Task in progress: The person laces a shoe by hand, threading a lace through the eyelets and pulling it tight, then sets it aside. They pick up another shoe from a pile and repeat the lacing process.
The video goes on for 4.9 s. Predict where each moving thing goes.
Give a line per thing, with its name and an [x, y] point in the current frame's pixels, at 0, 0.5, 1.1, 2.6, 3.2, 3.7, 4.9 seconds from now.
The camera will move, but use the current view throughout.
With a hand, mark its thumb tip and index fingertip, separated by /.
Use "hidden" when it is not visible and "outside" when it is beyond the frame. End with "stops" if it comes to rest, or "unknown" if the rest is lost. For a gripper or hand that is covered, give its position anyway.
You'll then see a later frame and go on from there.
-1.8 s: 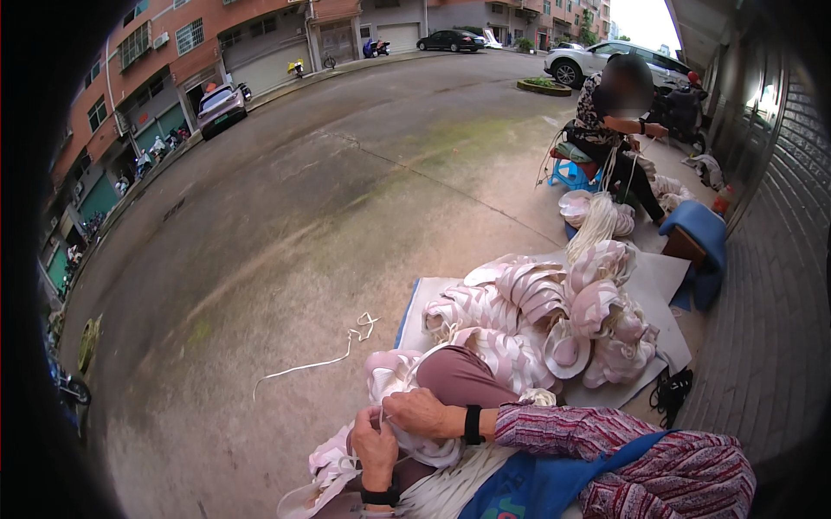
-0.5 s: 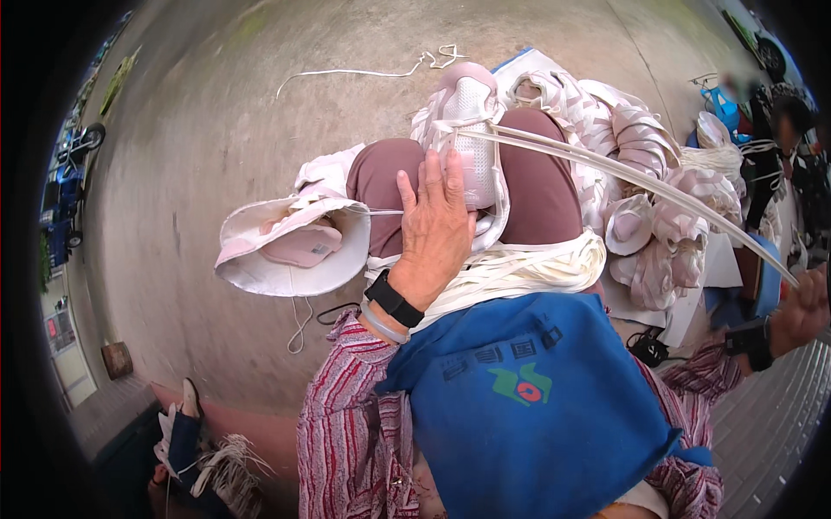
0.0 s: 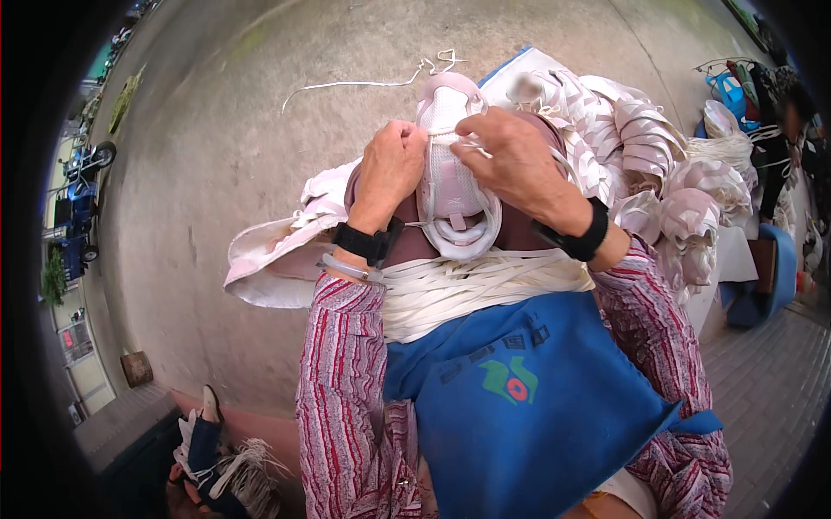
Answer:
white flat shoelace: [441, 136] [432, 142] [509, 164] [456, 159] [456, 173] [448, 185] [478, 176]
left hand: [419, 130]/[411, 134] [414, 139]/[417, 142] [408, 139]/[413, 148] [401, 151]/[404, 172] [453, 182]/[467, 200] [435, 197]/[432, 208] [433, 179]/[415, 142]
right hand: [464, 150]/[470, 139] [440, 175]/[447, 165] [435, 211]/[441, 196] [474, 194]/[486, 202] [487, 183]/[485, 178] [469, 169]/[456, 134] [475, 178]/[480, 148]

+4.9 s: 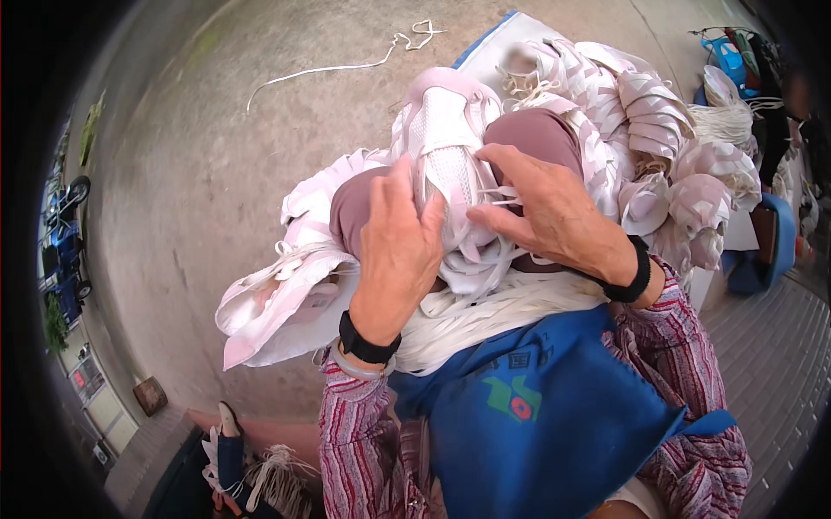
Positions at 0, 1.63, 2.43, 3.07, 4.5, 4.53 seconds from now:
white flat shoelace: [491, 197] [612, 291] [494, 265] [515, 263] [476, 203] [476, 204]
left hand: [435, 201]/[408, 157] [419, 225]/[445, 221] [522, 347]/[527, 354] [545, 396]/[541, 398] [435, 211]/[449, 194] [443, 204]/[459, 195]

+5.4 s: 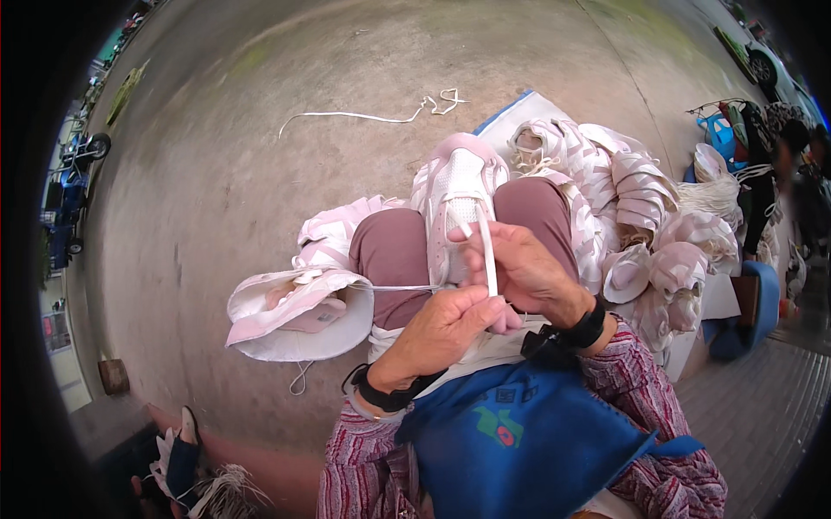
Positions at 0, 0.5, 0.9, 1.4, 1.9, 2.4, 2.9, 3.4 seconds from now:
pink and white shoe: [461, 208] [461, 208] [461, 208] [461, 208] [461, 208] [461, 208] [465, 230] [463, 229]
white flat shoelace: [487, 247] [434, 219] [458, 214] [477, 209] [457, 204] [469, 203] [462, 203] [460, 205]
left hand: [490, 302]/[500, 317] [163, 367]/[169, 370] [127, 404]/[124, 386] [421, 222]/[417, 226] [413, 210]/[404, 218] [387, 213]/[387, 202] [424, 222]/[419, 227] [427, 212]/[423, 217]
right hand: [479, 228]/[458, 238] [560, 200]/[569, 218] [576, 192]/[577, 197] [519, 251]/[511, 234] [508, 212]/[510, 209] [533, 217]/[528, 210] [504, 212]/[505, 207] [497, 205]/[501, 215]

